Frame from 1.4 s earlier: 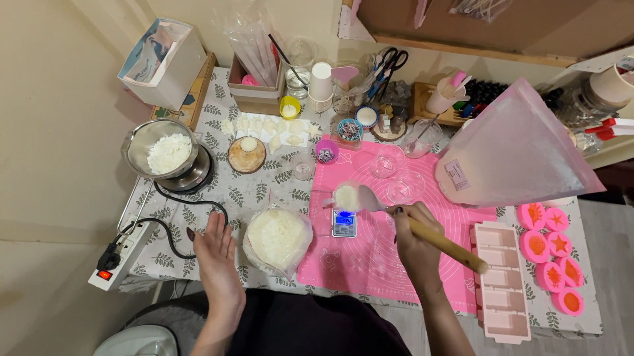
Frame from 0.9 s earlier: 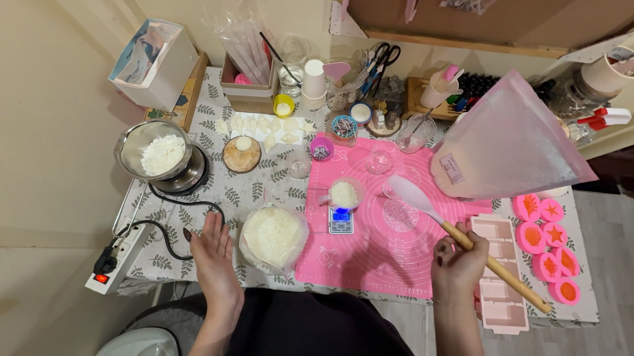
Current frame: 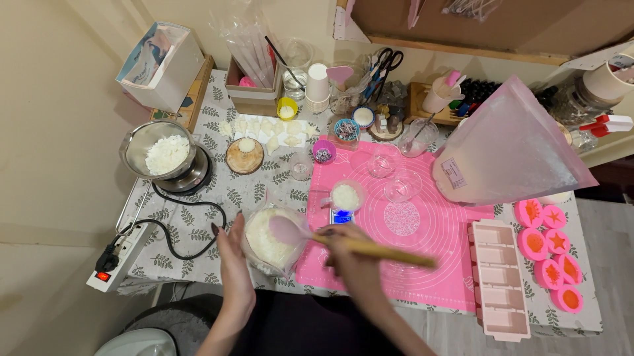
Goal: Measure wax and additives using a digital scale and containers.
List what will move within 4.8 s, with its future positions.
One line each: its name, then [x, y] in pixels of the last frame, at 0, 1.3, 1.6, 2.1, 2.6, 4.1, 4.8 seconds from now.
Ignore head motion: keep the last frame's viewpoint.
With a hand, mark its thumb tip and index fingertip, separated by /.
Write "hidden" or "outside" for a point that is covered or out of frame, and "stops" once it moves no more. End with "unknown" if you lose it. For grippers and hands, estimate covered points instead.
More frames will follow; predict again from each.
pink silicone spoon with wooden handle: [342, 244] [419, 231] [416, 227] [455, 238] [451, 242] [353, 241] [397, 230]
left hand: [218, 234]/[240, 216] [199, 234]/[222, 216] [199, 233]/[222, 215] [197, 237]/[220, 218] [197, 237]/[220, 218] [202, 237]/[229, 219] [202, 237]/[227, 220]
right hand: [339, 235]/[326, 235] [424, 225]/[407, 226] [423, 219]/[408, 217] [461, 229]/[446, 224] [465, 239]/[454, 232] [367, 232]/[350, 234] [389, 223]/[383, 224]

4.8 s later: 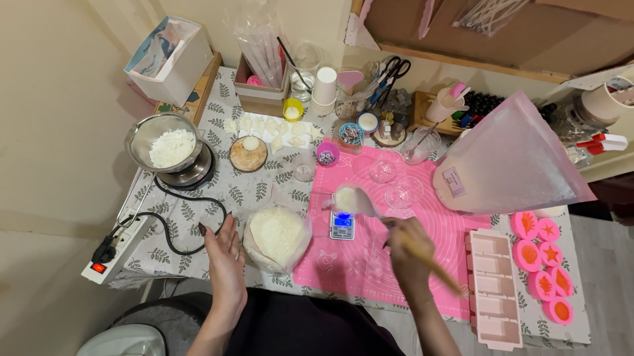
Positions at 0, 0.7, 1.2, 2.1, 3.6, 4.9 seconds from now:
pink silicone spoon with wooden handle: [401, 235] [458, 241] [445, 236] [335, 256] [425, 242] [432, 240]
left hand: [206, 232]/[230, 216] [204, 232]/[227, 217] [205, 231]/[229, 216] [220, 227]/[246, 216] [198, 231]/[229, 212] [192, 239]/[223, 217]
right hand: [394, 228]/[387, 229] [468, 236]/[452, 228] [456, 228]/[438, 222] [332, 247]/[316, 249] [437, 237]/[422, 234] [442, 235]/[428, 230]

